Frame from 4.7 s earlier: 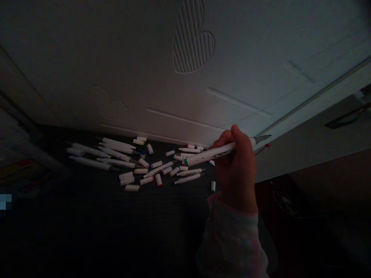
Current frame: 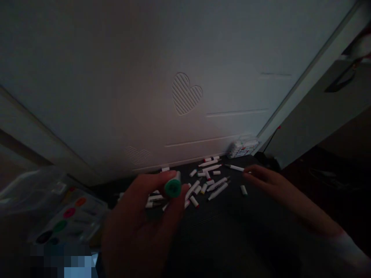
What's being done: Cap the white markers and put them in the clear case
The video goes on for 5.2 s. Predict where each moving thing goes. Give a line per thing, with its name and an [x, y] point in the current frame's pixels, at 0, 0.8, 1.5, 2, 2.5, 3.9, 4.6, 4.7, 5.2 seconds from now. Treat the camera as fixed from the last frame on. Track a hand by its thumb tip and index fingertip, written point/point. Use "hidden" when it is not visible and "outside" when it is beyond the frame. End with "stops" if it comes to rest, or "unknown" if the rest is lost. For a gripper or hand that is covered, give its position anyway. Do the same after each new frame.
white marker with green end: hidden [183, 192] [143, 173] [151, 170] [157, 168] [165, 171] stops
white marker cap with green end: [243, 190] [240, 188] [226, 156] [222, 164] [220, 165] [211, 176] [211, 175] stops
right hand: [244, 176]/[244, 179] [239, 188]/[238, 186] [226, 162]/[222, 150] [221, 174]/[216, 157] [220, 176]/[216, 162] [211, 181]/[206, 174] [215, 187]/[210, 172] [215, 186]/[211, 172] [213, 183]/[212, 172]

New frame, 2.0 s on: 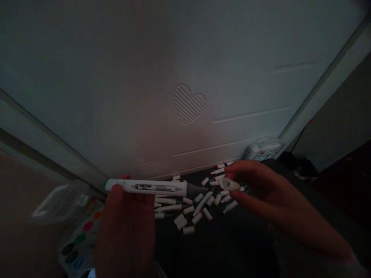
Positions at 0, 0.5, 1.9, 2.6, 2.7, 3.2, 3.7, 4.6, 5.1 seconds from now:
white marker with green end: [155, 187] [161, 185] [168, 191] [166, 190] [166, 190] [166, 192] [165, 193] [168, 194] [169, 196]
white marker cap with green end: [230, 185] [227, 187] [218, 198] [218, 198] [219, 197] [219, 194] [220, 192] [224, 194] [225, 196]
left hand: [111, 188]/[116, 188] [127, 178]/[130, 181] [133, 183]/[136, 182] [127, 183]/[132, 183] [129, 183]/[132, 183] [125, 189]/[128, 187] [129, 191]/[129, 189] unknown
right hand: [231, 193]/[224, 173] [230, 196]/[224, 179] [219, 202]/[214, 192] [224, 210]/[217, 192] [224, 208]/[219, 192] [222, 204]/[220, 191] [222, 202]/[220, 190] [223, 202]/[220, 191] [226, 204]/[223, 196]

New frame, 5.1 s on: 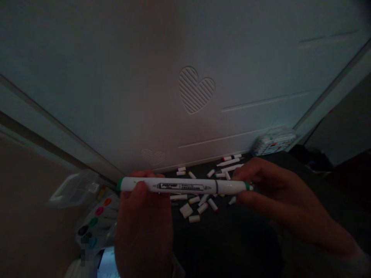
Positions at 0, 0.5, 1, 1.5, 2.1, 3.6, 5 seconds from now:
white marker cap with green end: [234, 187] [235, 188] [237, 183] [239, 180] [239, 180] [236, 179] [234, 178]
left hand: [141, 183]/[138, 181] [140, 181]/[140, 179] [142, 182]/[144, 177] [143, 183]/[143, 178] [143, 184]/[145, 178] [146, 180]/[145, 174] [159, 182]/[144, 172]
right hand: [235, 195]/[231, 187] [237, 194]/[234, 190] [239, 190]/[237, 186] [240, 185]/[236, 181] [240, 185]/[236, 179] [237, 185]/[234, 179] [234, 184]/[230, 179]

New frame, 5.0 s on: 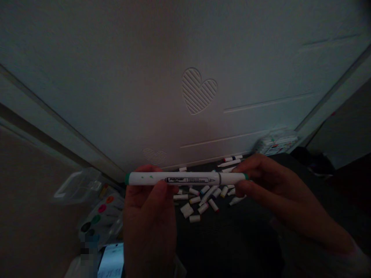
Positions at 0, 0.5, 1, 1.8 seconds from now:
white marker with green end: [180, 178] [180, 178] [177, 181] [168, 211]
white marker cap with green end: [235, 178] [235, 178] [231, 181] [203, 251]
left hand: [162, 180]/[148, 170] [161, 178]/[150, 171] [158, 180]/[150, 171] [139, 172]/[153, 206]
right hand: [235, 184]/[231, 179] [235, 182]/[231, 179] [233, 188]/[228, 185] outside/[188, 197]

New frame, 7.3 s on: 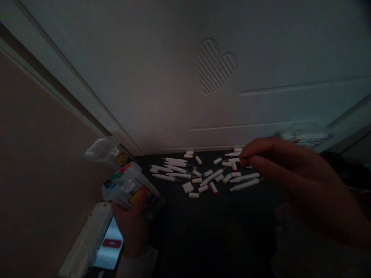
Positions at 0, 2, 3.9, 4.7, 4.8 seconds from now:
white marker with green end: hidden [135, 179] hidden [127, 179] [127, 179]
right hand: [245, 158]/[242, 162] [203, 186]/[195, 176] [214, 174]/[208, 165] [218, 172]/[211, 164] [219, 172]/[211, 164]

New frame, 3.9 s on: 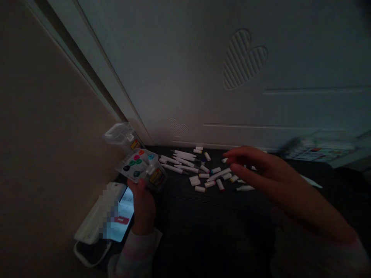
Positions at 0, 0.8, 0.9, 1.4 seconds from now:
right hand: [229, 166]/[222, 158] [234, 165]/[225, 157] [235, 165]/[226, 157] [238, 164]/[228, 157]

